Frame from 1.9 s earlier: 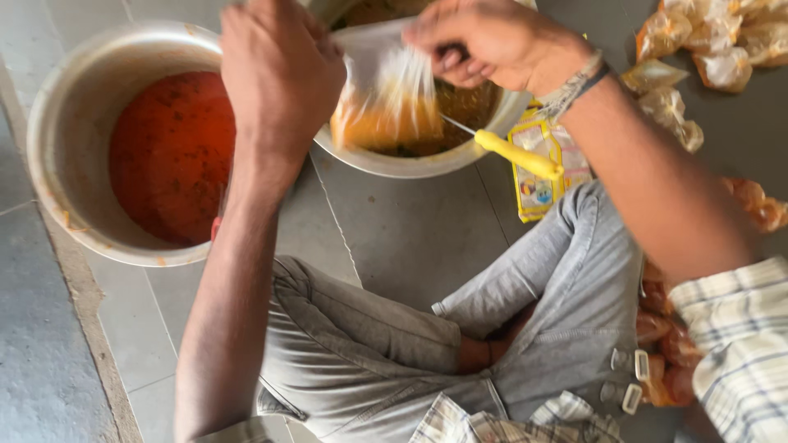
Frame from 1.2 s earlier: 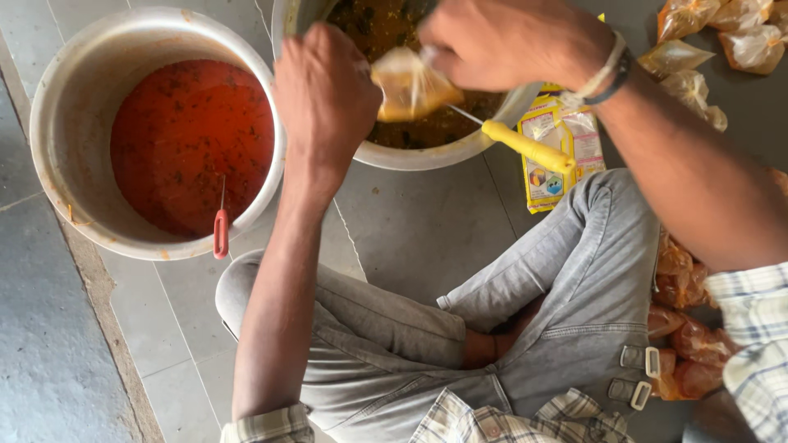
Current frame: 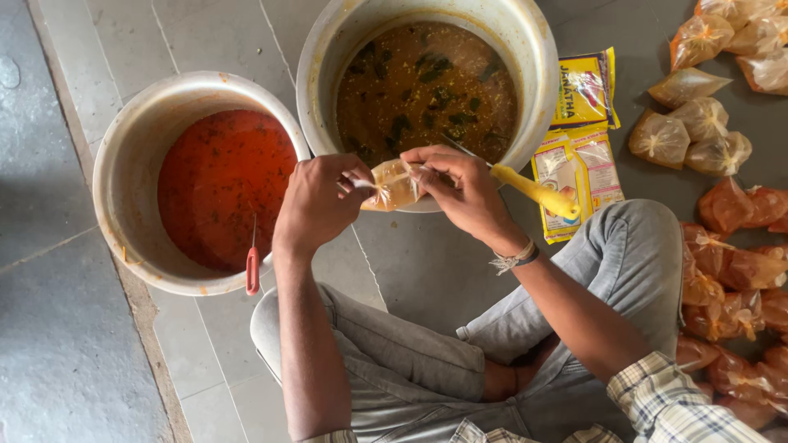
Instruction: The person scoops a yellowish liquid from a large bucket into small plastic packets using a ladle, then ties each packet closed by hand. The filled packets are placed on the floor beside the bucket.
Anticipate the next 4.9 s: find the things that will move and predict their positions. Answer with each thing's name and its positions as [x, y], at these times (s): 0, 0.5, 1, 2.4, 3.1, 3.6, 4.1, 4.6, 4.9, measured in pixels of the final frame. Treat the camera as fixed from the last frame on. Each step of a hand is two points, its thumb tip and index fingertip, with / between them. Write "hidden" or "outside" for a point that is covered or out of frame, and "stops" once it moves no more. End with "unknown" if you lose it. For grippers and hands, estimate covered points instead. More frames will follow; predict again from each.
clear plastic packet of yellow curry: [392, 186] [390, 189] [399, 193] [405, 187] [415, 183] [413, 188] [420, 184] [425, 174] [423, 177]
left hand: [370, 190]/[369, 176] [378, 200]/[374, 171] [372, 180]/[368, 183] [395, 161]/[348, 109] [415, 176]/[402, 129] [406, 184]/[396, 140] [415, 191]/[407, 134] [417, 173]/[412, 140] [407, 171]/[413, 150]
right hand: [415, 175]/[408, 172] [413, 179]/[403, 171] [426, 181]/[423, 197] [420, 178]/[417, 168] [430, 175]/[427, 166] [427, 188]/[423, 179] [432, 182]/[430, 170] [434, 165]/[428, 154] [431, 170]/[428, 165]

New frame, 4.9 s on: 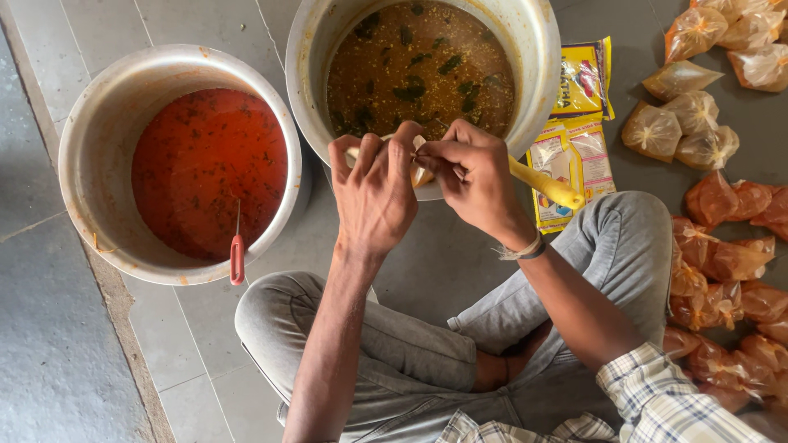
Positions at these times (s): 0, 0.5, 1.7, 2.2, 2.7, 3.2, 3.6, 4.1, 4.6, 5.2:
clear plastic packet of yellow curry: [419, 165] [414, 148] [410, 171] [416, 183] [423, 185] [426, 177] [416, 166] [423, 169] [419, 165] [430, 166]
left hand: [402, 158]/[409, 136] [420, 161]/[421, 151] [372, 161]/[383, 157] [390, 162]/[386, 161] [403, 179]/[397, 171] [409, 154]/[420, 159] [393, 147]/[410, 152] [421, 170]/[419, 155] [398, 153]/[364, 102] [416, 158]/[398, 108]
right hand: [427, 158]/[424, 153] [448, 150]/[437, 148] [449, 166]/[429, 157] [429, 176]/[431, 177] [422, 178]/[426, 172] [429, 157]/[438, 149] [431, 149]/[433, 145] [434, 147]/[450, 118] [433, 152]/[425, 146] [431, 151]/[429, 142]

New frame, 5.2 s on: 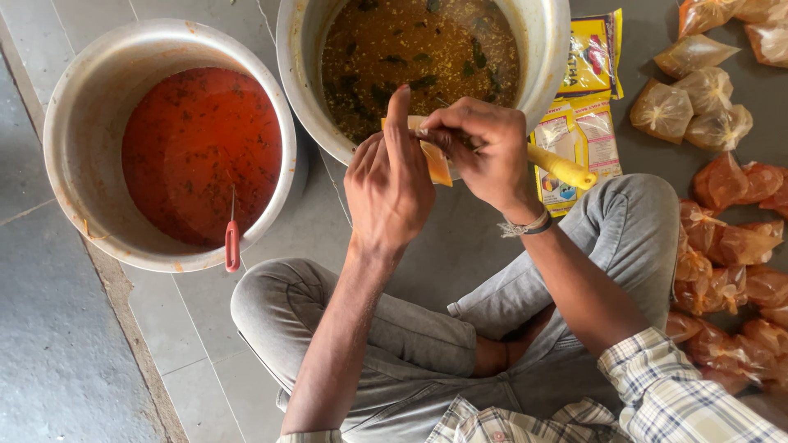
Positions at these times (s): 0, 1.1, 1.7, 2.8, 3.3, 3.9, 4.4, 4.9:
clear plastic packet of yellow curry: [427, 148] [440, 165] [411, 157] [399, 155] [515, 134] [753, 66] [647, 66] [647, 66]
left hand: [412, 139]/[392, 85] [416, 137]/[420, 112] [406, 132]/[401, 130] [383, 142]/[374, 148] [373, 147]/[380, 140] [381, 154]/[384, 143] [383, 148]/[382, 139] [387, 145]/[380, 137]
right hand: [428, 132]/[426, 122] [440, 142]/[434, 131] [439, 142]/[427, 136] [434, 152]/[413, 134] [438, 175]/[467, 91] [704, 59]/[756, 28] [560, 124]/[553, 112] [634, 60]/[642, 42]

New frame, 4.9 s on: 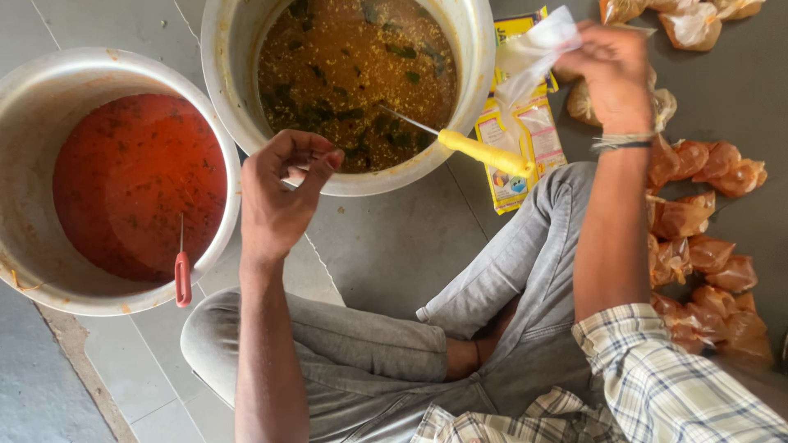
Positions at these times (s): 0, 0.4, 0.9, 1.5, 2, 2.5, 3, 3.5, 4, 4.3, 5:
small clear plastic packet: [534, 55] [519, 139] [363, 164] [361, 136] [370, 113] [403, 120] [394, 134] [378, 134] [398, 131] [394, 131] [396, 148]
left hand: [334, 156]/[326, 149] [418, 191]/[371, 119] [335, 158]/[277, 119] [383, 165]/[349, 174] [347, 172]/[325, 171] [389, 183]/[385, 171] [339, 193]/[338, 150] [346, 159]/[318, 142] [344, 176]/[343, 120] [388, 176]/[389, 169] [347, 167]/[362, 142]
right hand: [556, 56]/[560, 39] [562, 94]/[553, 70] [491, 100]/[408, 88] [391, 155]/[395, 140] [438, 128]/[448, 115] [450, 111]/[433, 108] [472, 76]/[451, 114] [400, 148]/[401, 76] [443, 102]/[440, 76] [444, 103]/[445, 73] [443, 133]/[449, 99]

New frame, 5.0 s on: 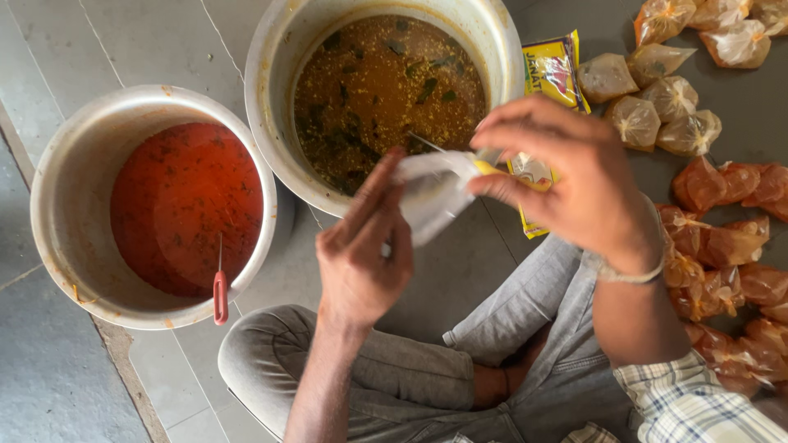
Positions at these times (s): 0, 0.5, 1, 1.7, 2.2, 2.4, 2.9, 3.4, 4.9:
small clear plastic packet: [433, 191] [318, 152] [319, 142] [292, 143] [295, 140] [292, 137] [302, 131] [339, 150] [333, 148]
metal ladle with yellow handle: [478, 165] [478, 153] [472, 133] [525, 151] [484, 118] [472, 143] [504, 158] [513, 153] [471, 176]
left hand: [385, 205]/[401, 183] [286, 191]/[287, 154] [285, 167]/[286, 136] [279, 186]/[254, 140] [283, 181]/[265, 141] [280, 173]/[265, 138] [285, 180]/[283, 145] [328, 184]/[307, 143] [336, 169]/[308, 127]
right hand: [479, 180]/[486, 146] [503, 166]/[517, 151] [494, 143]/[506, 139] [564, 157]/[553, 152] [508, 125]/[517, 120] [485, 151]/[496, 147] [561, 172]/[548, 161] [593, 199]/[570, 184] [527, 219]/[531, 191]

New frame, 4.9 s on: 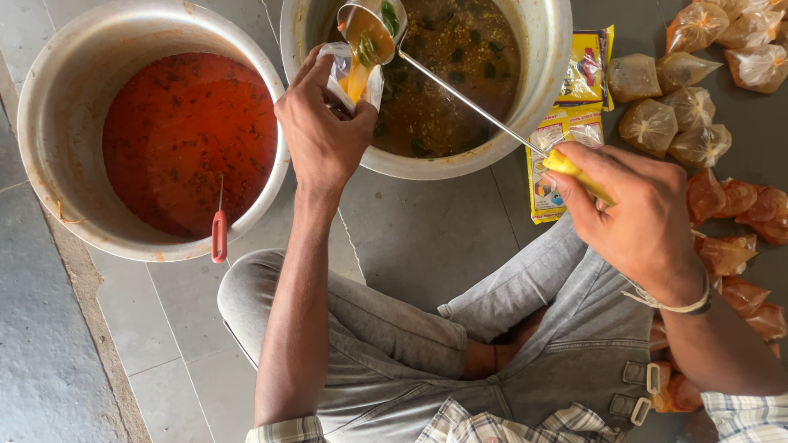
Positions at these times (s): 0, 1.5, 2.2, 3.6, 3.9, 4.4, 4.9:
small clear plastic packet: [352, 79] [335, 81] [338, 82] [344, 84] [366, 85] [402, 101] [407, 116]
metal ladle with yellow handle: [499, 123] [510, 130] [505, 99] [519, 109] [505, 123] [552, 129] [552, 129]
left hand: [352, 103]/[328, 51] [334, 104]/[300, 46] [336, 103]/[304, 47] [345, 104]/[321, 51] [359, 113]/[343, 47] [392, 132]/[389, 60] [400, 142]/[398, 74]
right hand: [550, 173]/[561, 143] [575, 149]/[559, 135] [591, 144]/[572, 118] [565, 136]/[566, 113] [523, 136]/[532, 131] [443, 106]/[445, 71] [432, 115]/[419, 116]

